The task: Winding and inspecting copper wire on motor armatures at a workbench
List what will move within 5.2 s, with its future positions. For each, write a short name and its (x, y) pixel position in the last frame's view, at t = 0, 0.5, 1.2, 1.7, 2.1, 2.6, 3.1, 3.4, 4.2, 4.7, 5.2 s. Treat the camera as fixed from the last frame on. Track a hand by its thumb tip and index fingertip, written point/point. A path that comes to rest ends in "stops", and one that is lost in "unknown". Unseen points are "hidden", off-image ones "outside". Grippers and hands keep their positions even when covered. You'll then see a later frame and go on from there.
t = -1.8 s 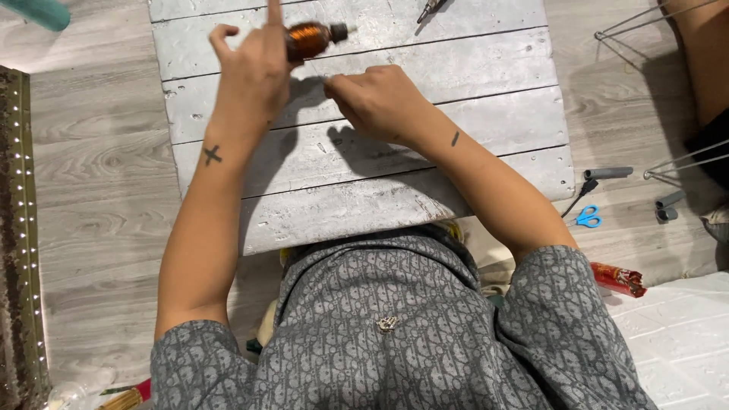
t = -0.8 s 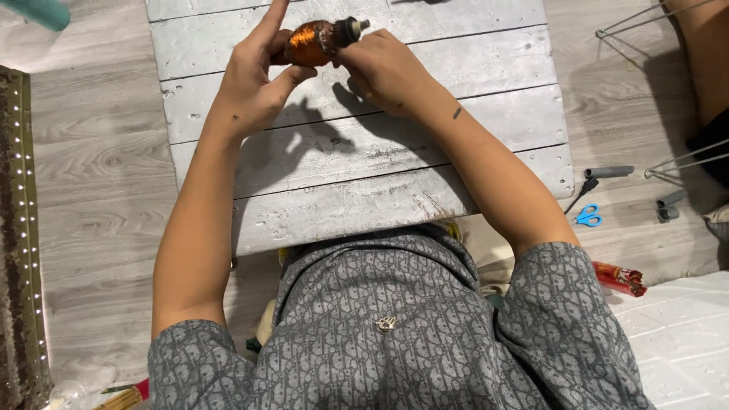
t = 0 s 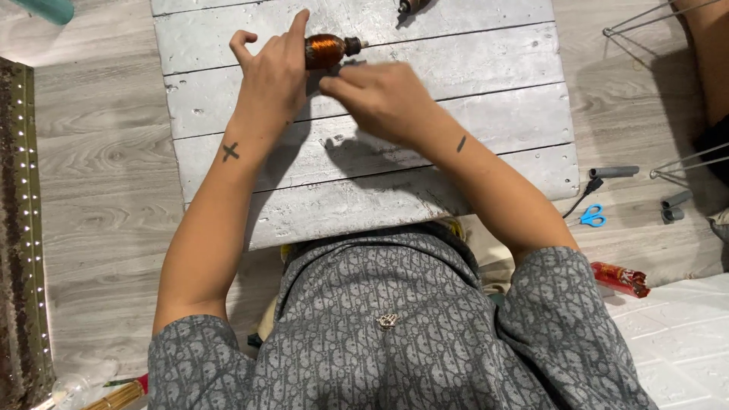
copper-wound motor armature with tapered winding: (321, 51) (356, 77) (363, 98) (330, 47) (356, 84) (324, 35) (348, 74) (365, 81) (321, 46) (301, 29) (328, 53)
left hand: (283, 72)/(305, 16) (344, 83)/(317, 17) (340, 92)/(351, 38) (308, 58)/outside (313, 75)/(349, 28) (318, 64)/(317, 17) (309, 65)/(336, 18) (340, 69)/(348, 28) (283, 63)/(309, 15) (294, 57)/(284, 12) (304, 75)/(316, 34)
right hand: (336, 83)/(330, 85) (370, 64)/(363, 58) (373, 41)/(369, 48) (346, 87)/(348, 95) (376, 37)/(366, 42) (344, 79)/(341, 83) (357, 56)/(350, 56) (382, 62)/(369, 57) (345, 66)/(334, 68) (340, 79)/(336, 81) (342, 72)/(341, 79)

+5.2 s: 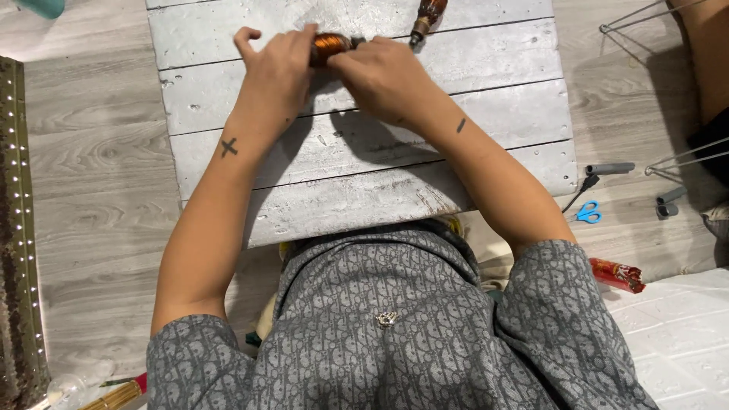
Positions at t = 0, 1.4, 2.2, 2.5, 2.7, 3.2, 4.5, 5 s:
copper-wound motor armature with tapered winding: (327, 48) (337, 62) (328, 42) (315, 26) (311, 23) (298, 11) (297, 16) (319, 25)
copper-wound motor armature with bare shaft: (431, 9) (431, 9) (431, 9) (386, 38) (387, 35) (400, 4) (428, 1) (439, 19)
left hand: (303, 70)/(314, 29) (311, 72)/(331, 41) (326, 69)/(334, 19) (320, 53)/(315, 6) (319, 48)/(313, 3) (310, 39)/outside (308, 48)/outside (316, 52)/(315, 6)
right hand: (342, 68)/(341, 75) (346, 52)/(347, 54) (360, 50)/(350, 58) (384, 33)/outside (383, 61)/(388, 7) (400, 33)/(404, 4) (422, 19)/outside (347, 64)/(346, 61)

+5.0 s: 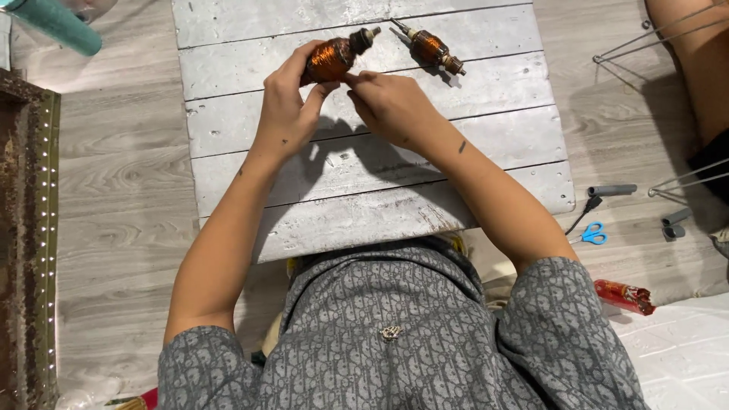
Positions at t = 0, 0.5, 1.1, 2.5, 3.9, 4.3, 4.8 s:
copper-wound motor armature with tapered winding: (330, 60) (343, 92) (354, 104) (344, 101) (331, 72) (323, 75) (305, 60)
left hand: (327, 83)/(327, 45) (308, 98)/(331, 79) (338, 120)/(349, 91) (354, 92)/(317, 119) (325, 73)/(342, 79) (326, 62)/(341, 72) (321, 65)/(322, 69)
right hand: (354, 93)/(354, 90) (356, 96)/(358, 96) (361, 88)/(360, 90) (356, 97)/(354, 90) (354, 89)/(345, 84) (357, 93)/(350, 92) (397, 74)/(379, 53)

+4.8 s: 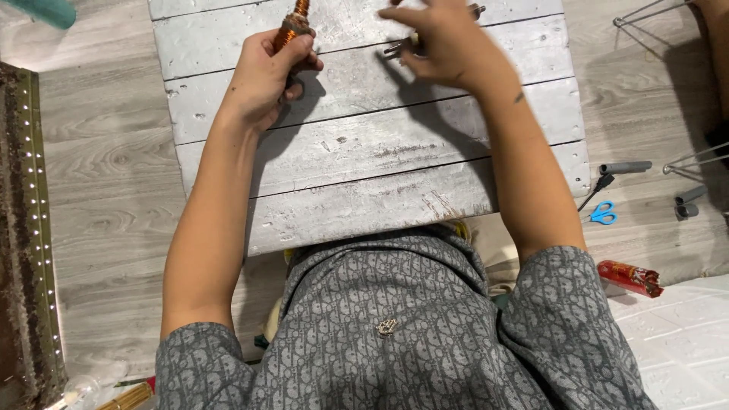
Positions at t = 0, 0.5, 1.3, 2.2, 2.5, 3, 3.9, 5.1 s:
copper-wound motor armature with tapered winding: (293, 34) (231, 25) (91, 25) outside (94, 26) (293, 15) (328, 57) (330, 116)
left hand: (311, 40)/(313, 45) (250, 9)/(247, 26) (55, 6)/(77, 14) outside (132, 7)/(114, 2) (328, 32)/(317, 6) (349, 86)/(329, 23) (341, 147)/(320, 82)
right hand: (399, 49)/(378, 23) (442, 49)/(432, 25) (441, 48)/(431, 25) (441, 49)/(430, 20) (339, 96)/outside (352, 62)/(338, 70) (357, 87)/(363, 103) (347, 92)/(359, 109)

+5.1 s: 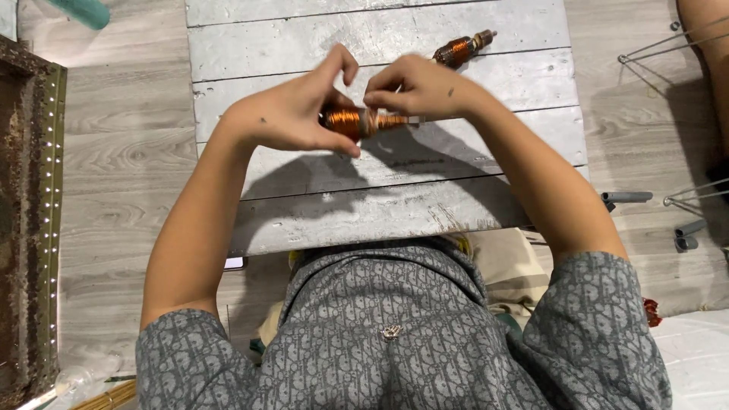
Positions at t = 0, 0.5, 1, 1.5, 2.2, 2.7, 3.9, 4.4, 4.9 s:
copper-wound motor armature with tapered winding: (351, 121) (338, 68) (345, 104) (329, 68) (328, 52) (323, 49) (346, 87) (328, 59) (330, 57)
left hand: (358, 151)/(344, 89) (356, 93)/(319, 46) (358, 130)/(334, 75) (342, 88)/(308, 56) (355, 65)/(306, 52) (351, 63)/(303, 51) (360, 101)/(359, 79) (348, 74)/(340, 68) (350, 64)/(347, 67)
right hand: (366, 101)/(377, 118) (365, 86)/(363, 106) (369, 74)/(368, 86) (351, 76)/(361, 93) (360, 82)/(360, 89) (366, 90)/(356, 91) (362, 81)/(368, 77) (355, 82)/(358, 78) (369, 83)/(361, 79)

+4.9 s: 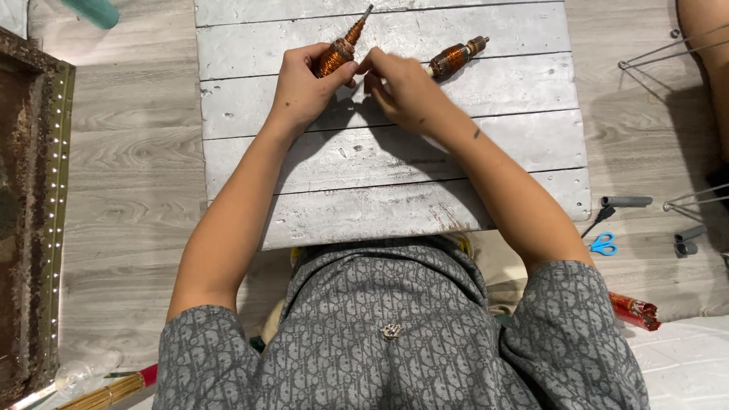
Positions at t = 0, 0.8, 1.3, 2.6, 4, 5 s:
copper-wound motor armature with tapered winding: (336, 57) (240, 18) (137, 23) (126, 21) (361, 95) (358, 87)
copper-wound motor armature with bare shaft: (450, 60) (459, 53) (475, 43) (538, 12) (511, 24) (511, 24)
left hand: (356, 64)/(352, 67) (257, 8)/(258, 19) outside/(127, 6) outside (382, 119)/(385, 82) (371, 103)/(363, 79)
right hand: (373, 83)/(366, 78) (462, 65)/(447, 49) (479, 57)/(471, 51) (536, 0)/(542, 12) (392, 99)/(396, 115) (376, 87)/(360, 80)

